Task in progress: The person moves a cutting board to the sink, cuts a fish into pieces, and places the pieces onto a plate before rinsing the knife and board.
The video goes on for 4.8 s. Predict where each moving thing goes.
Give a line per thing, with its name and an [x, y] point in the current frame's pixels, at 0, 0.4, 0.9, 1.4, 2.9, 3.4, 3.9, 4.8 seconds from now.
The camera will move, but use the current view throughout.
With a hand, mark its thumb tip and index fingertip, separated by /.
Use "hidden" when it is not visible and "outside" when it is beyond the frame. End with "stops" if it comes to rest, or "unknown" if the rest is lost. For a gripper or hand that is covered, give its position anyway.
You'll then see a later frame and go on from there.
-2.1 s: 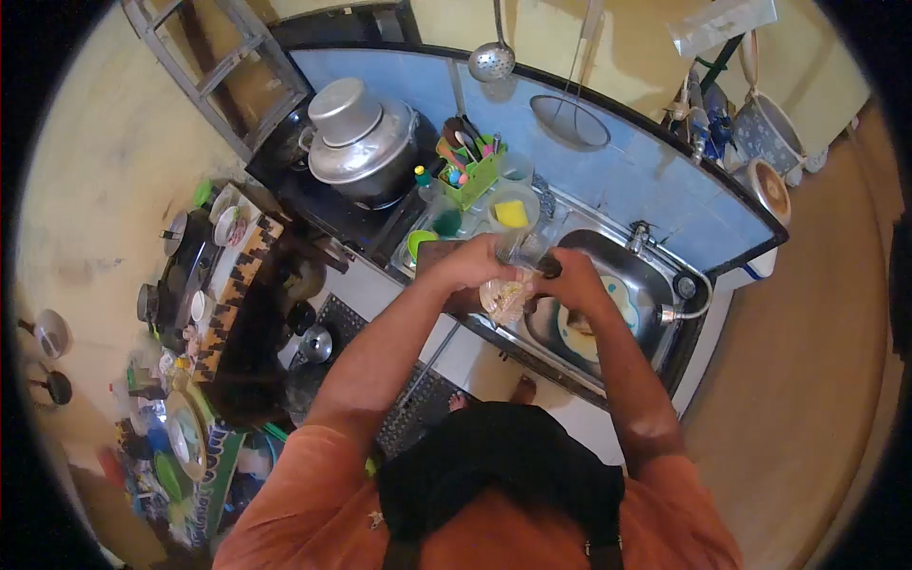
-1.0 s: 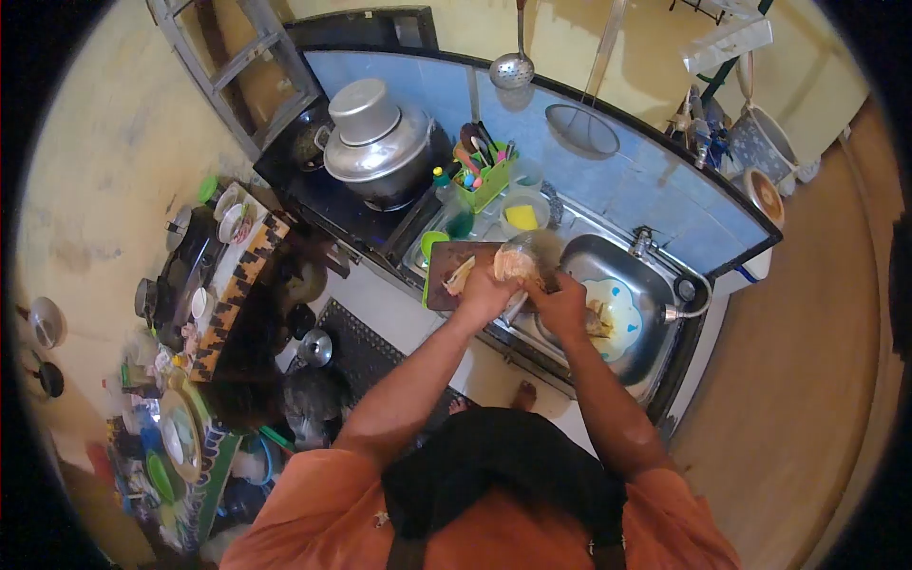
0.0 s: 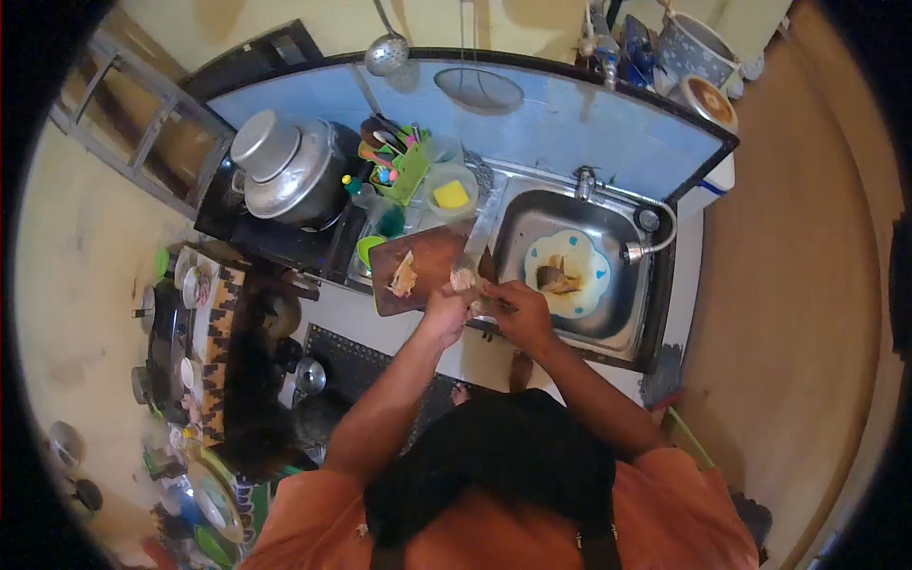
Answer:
brown wooden cutting board: [430, 266] [430, 266] [430, 266] [430, 266] [430, 266] [430, 266] [439, 257] [531, 277]
steel kitchen knife: [477, 247] [477, 247] [477, 247] [477, 247] [477, 247] [477, 247] [477, 247] [588, 275]
white scalloped plate with blue pattern: [567, 272] [567, 272] [566, 274] [560, 280] [519, 292] [408, 329] [392, 327] [420, 270]
large fish piece with dark skin: [469, 282] [565, 281] [566, 282] [566, 282] [526, 298] [420, 329] [404, 329] [428, 276]
thin pale fish strips: [403, 274] [403, 274] [407, 266] [455, 236] hidden hidden hidden hidden
left hand: [479, 286]/[482, 279] [454, 276]/[437, 260] [413, 271]/[400, 254] [446, 247]/[441, 239] [421, 398]/[420, 386] [385, 379]/[375, 374] [373, 376]/[365, 375] [402, 309]/[395, 309]
right hand: [490, 300]/[488, 283] [570, 282]/[571, 281] [581, 285]/[588, 282] [585, 298]/[589, 295] [571, 318]/[568, 302] [480, 324]/[469, 314] [486, 264]/[483, 262] [584, 302]/[577, 292]

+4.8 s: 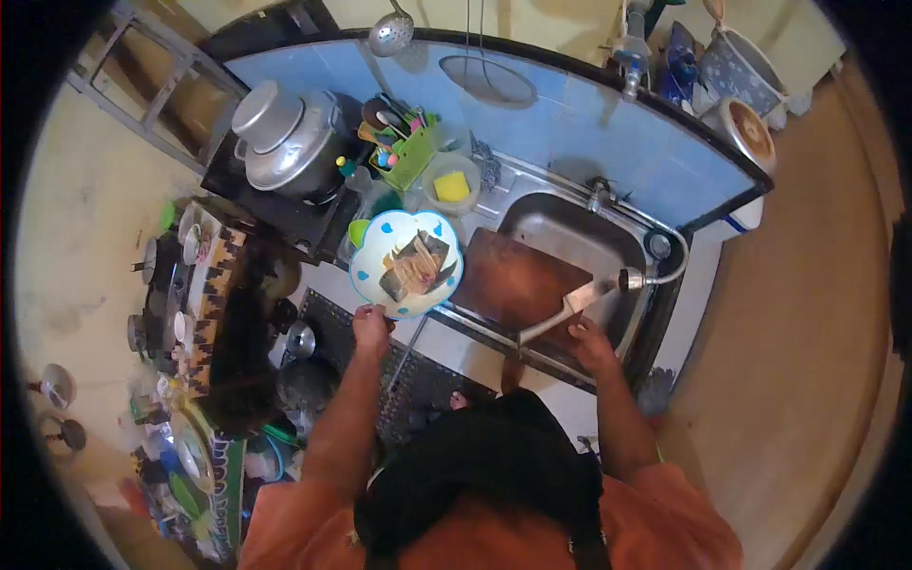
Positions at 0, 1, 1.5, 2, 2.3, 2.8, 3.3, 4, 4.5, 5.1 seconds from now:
brown wooden cutting board: [522, 286] [552, 275] [559, 273] [535, 269] stops
steel kitchen knife: [573, 305] [599, 249] [582, 203] [582, 203] [582, 203] [557, 291] [562, 290] [544, 227] [572, 223] [573, 204]
left hand: [383, 300]/[377, 299] [379, 289]/[369, 296] [624, 34]/[605, 19] [642, 67]/[621, 65] [649, 67]/[616, 65] [512, 301]/[503, 293] [532, 312]/[526, 309] [535, 291]/[529, 286] [575, 215]/[575, 217] [587, 218]/[584, 214]
right hand: [572, 323]/[567, 310] [585, 304]/[585, 300] [581, 288]/[595, 279] [544, 244]/[543, 238] [536, 249]/[538, 247] [542, 257]/[548, 248] [584, 191]/[572, 189] [524, 255]/[532, 250] [577, 253]/[567, 224] [592, 259]/[586, 227]

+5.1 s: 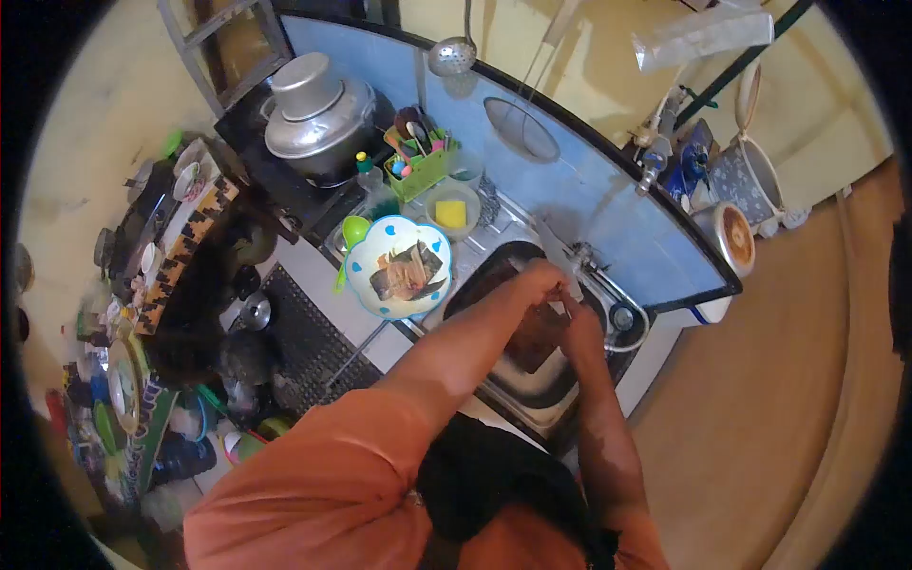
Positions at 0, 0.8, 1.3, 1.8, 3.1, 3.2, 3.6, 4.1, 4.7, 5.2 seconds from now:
steel kitchen knife: [560, 262] [588, 324] [581, 327] [579, 332] [544, 298] [547, 293] [537, 298] [548, 251] [558, 264] [567, 304]
left hand: [566, 278]/[565, 273] [591, 258]/[579, 262] [595, 217]/[609, 239] [620, 236]/[611, 240] [524, 343]/[520, 349] [525, 340]/[520, 345] [516, 349]/[512, 354] [545, 318]/[537, 327] [572, 282]/[568, 288] [548, 250]/[546, 253]
right hand: [563, 315]/[565, 286] [592, 317]/[587, 304] [592, 318]/[583, 311] [587, 301]/[573, 302] [582, 231]/[571, 234] [594, 230]/[581, 230] [610, 233]/[594, 234] [551, 278]/[558, 264] [561, 310]/[565, 290] [565, 352]/[568, 330]

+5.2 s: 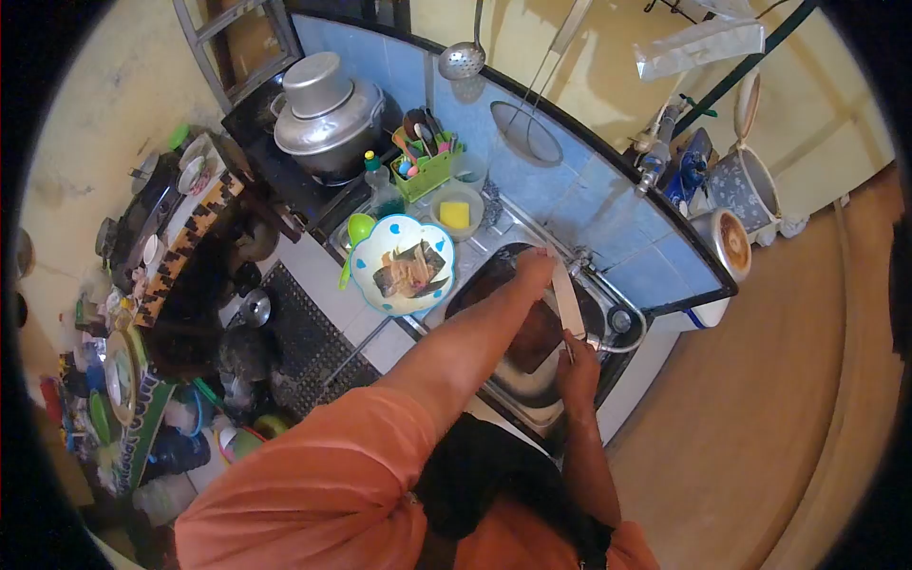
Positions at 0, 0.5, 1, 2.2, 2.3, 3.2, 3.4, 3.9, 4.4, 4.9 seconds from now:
steel kitchen knife: [567, 302] [577, 291] [552, 246] [558, 269] [559, 266] [572, 270] [569, 287] [572, 302] [564, 300] [571, 278]
left hand: [549, 252]/[547, 254] [584, 273]/[582, 281] [567, 267]/[561, 281] [552, 299]/[543, 301] [550, 290]/[543, 292] [583, 288]/[579, 292] [573, 267]/[570, 274] [578, 273]/[576, 275] [567, 259]/[564, 259] [573, 257]/[571, 256]
right hand: [565, 350]/[567, 329] [573, 337]/[576, 312] [557, 283]/[560, 278] [580, 227]/[581, 241] [585, 228]/[586, 244] [563, 315]/[561, 322] [564, 327]/[563, 338] [563, 347]/[560, 359] [557, 345]/[557, 356] [566, 321]/[564, 332]

